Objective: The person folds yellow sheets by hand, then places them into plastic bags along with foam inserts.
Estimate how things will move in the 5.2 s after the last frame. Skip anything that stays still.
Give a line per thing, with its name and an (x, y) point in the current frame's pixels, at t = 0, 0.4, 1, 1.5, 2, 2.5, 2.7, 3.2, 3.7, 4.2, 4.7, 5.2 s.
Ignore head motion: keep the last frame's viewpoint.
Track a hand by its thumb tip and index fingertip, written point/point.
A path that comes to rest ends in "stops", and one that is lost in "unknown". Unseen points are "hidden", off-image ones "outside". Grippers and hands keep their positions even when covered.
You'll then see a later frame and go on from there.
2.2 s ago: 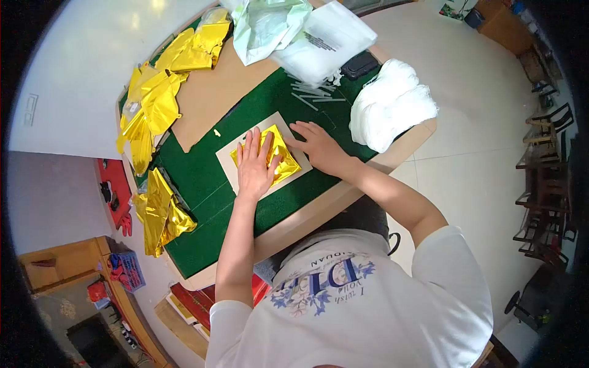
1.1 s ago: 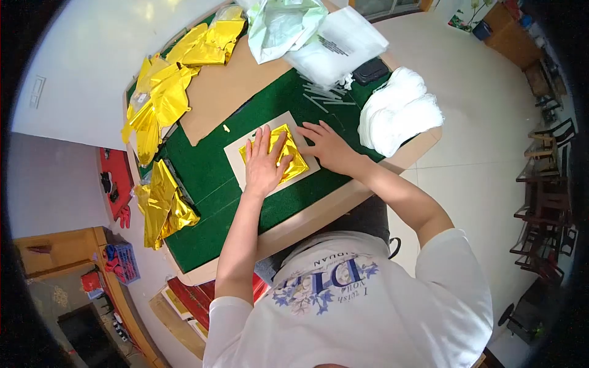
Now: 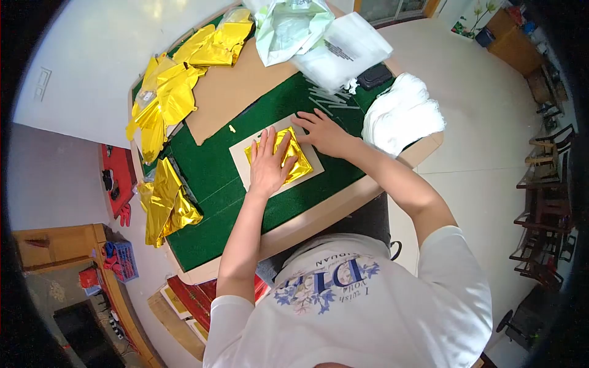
right hand: (314, 140)/(295, 140) (328, 147)/(300, 146) (322, 164)/(299, 156) (303, 166)/(296, 149) (296, 146)/(292, 128) (300, 164)/(292, 144) (300, 164)/(296, 143) (291, 148)/(286, 130) (296, 145)/(293, 125) (313, 165)/(295, 150) (338, 172)/(310, 158) (339, 165)/(309, 160)

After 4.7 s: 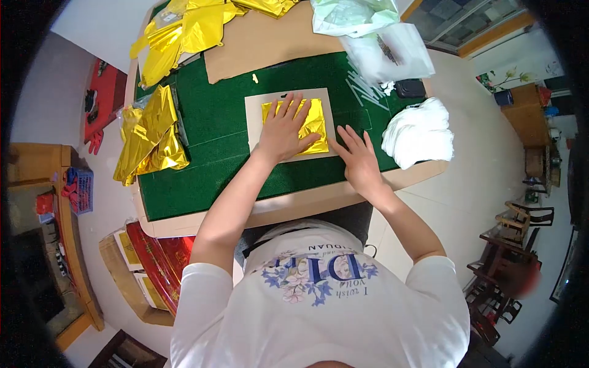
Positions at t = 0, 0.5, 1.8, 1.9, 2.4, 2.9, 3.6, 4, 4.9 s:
left hand: (318, 135)/(307, 101) (317, 134)/(307, 100) (319, 136)/(308, 100) (318, 136)/(307, 100) (318, 137)/(308, 101) (307, 137)/(309, 101) (323, 143)/(322, 108) (319, 159)/(321, 119) (318, 157)/(320, 116)
right hand: (353, 162)/(333, 138) (355, 155)/(329, 140) (327, 143)/(328, 149) (327, 144)/(328, 150) (326, 135)/(330, 115) (288, 123)/(300, 95) (351, 139)/(343, 126) (351, 149)/(343, 137) (328, 142)/(326, 152)

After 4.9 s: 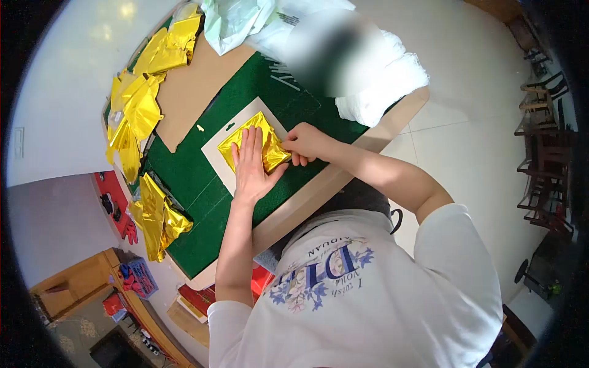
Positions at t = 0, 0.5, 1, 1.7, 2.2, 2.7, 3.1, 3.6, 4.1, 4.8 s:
left hand: (283, 164)/(259, 129) (280, 162)/(256, 130) (278, 162)/(257, 129) (278, 157)/(269, 132) (278, 157)/(270, 131) (281, 157)/(270, 131) (281, 156)/(270, 132) (281, 157)/(271, 132) (281, 157)/(270, 133) (272, 156)/(258, 136)
right hand: (283, 146)/(288, 155) (283, 144)/(285, 150) (283, 143)/(283, 141) (306, 147)/(285, 152) (309, 150)/(294, 150) (301, 150)/(291, 151) (287, 151)/(292, 155) (291, 155)/(295, 157) (282, 138)/(266, 124) (275, 138)/(267, 123)

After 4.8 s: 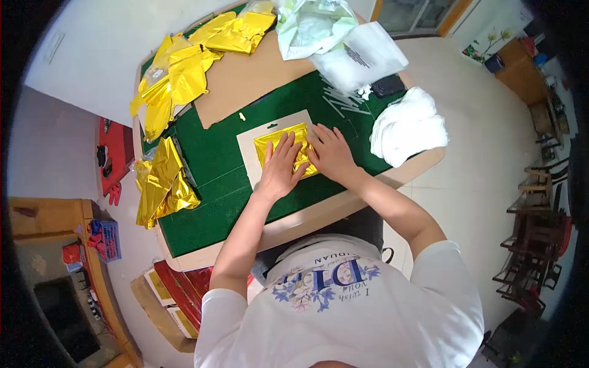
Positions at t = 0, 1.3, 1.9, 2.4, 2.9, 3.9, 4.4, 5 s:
folded gold foil sheet: (286, 154) (265, 168) stops
clear plastic bag with printed warning: hidden (356, 58) (346, 70) (249, 87) (246, 95) (244, 93) (244, 95) (236, 96)
left hand: (305, 165)/(298, 143) (241, 165)/(235, 152) (236, 162)/(230, 152) (246, 129)/(247, 117) (237, 123)/(240, 116) (238, 117)/(238, 114) (238, 120)/(237, 116) (231, 122)/(231, 118)
right hand: (312, 151)/(309, 135) (344, 79)/(352, 72) (357, 75)/(364, 73) (281, 95)/(281, 89) (304, 120)/(308, 110) (319, 124)/(323, 122) stops

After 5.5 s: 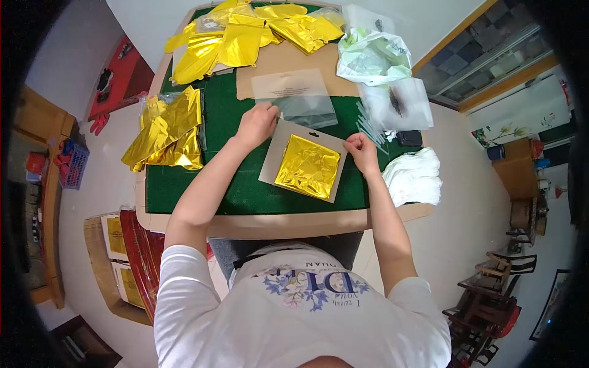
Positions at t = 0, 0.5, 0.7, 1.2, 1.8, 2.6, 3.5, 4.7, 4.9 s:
clear plastic bag with printed warning: (294, 98) (291, 99) (289, 99) (292, 107) (292, 105) (293, 103) (295, 107) (296, 109) (300, 110)
left hand: (273, 119)/(272, 116) (275, 125)/(275, 122) (272, 124)/(273, 121) (276, 134)/(273, 131) (278, 131)/(277, 131) (290, 126)/(289, 122) (301, 129)/(299, 127) (262, 130)/(258, 126) (258, 130)/(255, 126)
right hand: (344, 144)/(349, 143) (343, 142)/(349, 139) (345, 143)/(352, 138) (339, 149)/(345, 147) (336, 153)/(339, 154) (336, 149)/(337, 149) (339, 144)/(341, 141) (334, 128)/(337, 126) (334, 135)/(335, 135)

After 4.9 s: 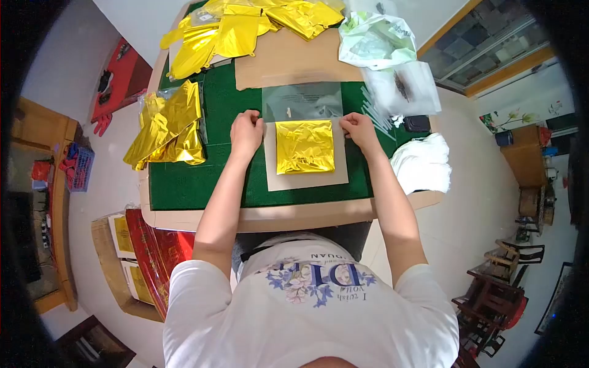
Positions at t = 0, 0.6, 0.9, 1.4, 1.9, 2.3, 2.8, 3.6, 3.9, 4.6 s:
folded gold foil sheet: (305, 146) (305, 146) (305, 146) (306, 164) (306, 158) (306, 155) (305, 152) (311, 143) (310, 135) (312, 132)
brown cardboard backing card: (305, 154) (307, 168) (307, 168) (307, 167) (308, 163) (308, 158) (309, 157) (307, 152) (303, 144) (306, 136)
clear plastic bag with printed warning: (302, 98) (305, 110) (306, 118) (306, 145) (307, 157) (307, 156) (308, 156) (306, 149) (303, 142) (307, 140)
left hand: (259, 120)/(257, 116) (267, 138)/(266, 140) (267, 147)/(265, 148) (268, 172)/(267, 173) (276, 198)/(269, 177) (279, 193)/(266, 171) (322, 185)/(320, 174) (319, 187)/(319, 180) (315, 176)/(315, 171) (310, 168)/(311, 160)
right hand: (338, 121)/(340, 122) (344, 137)/(343, 137) (345, 145)/(345, 145) (347, 170)/(348, 169) (344, 190)/(351, 169) (345, 180)/(352, 164) (347, 183)/(352, 164) (337, 211)/(329, 199) (336, 208)/(328, 196) (324, 202)/(317, 188)

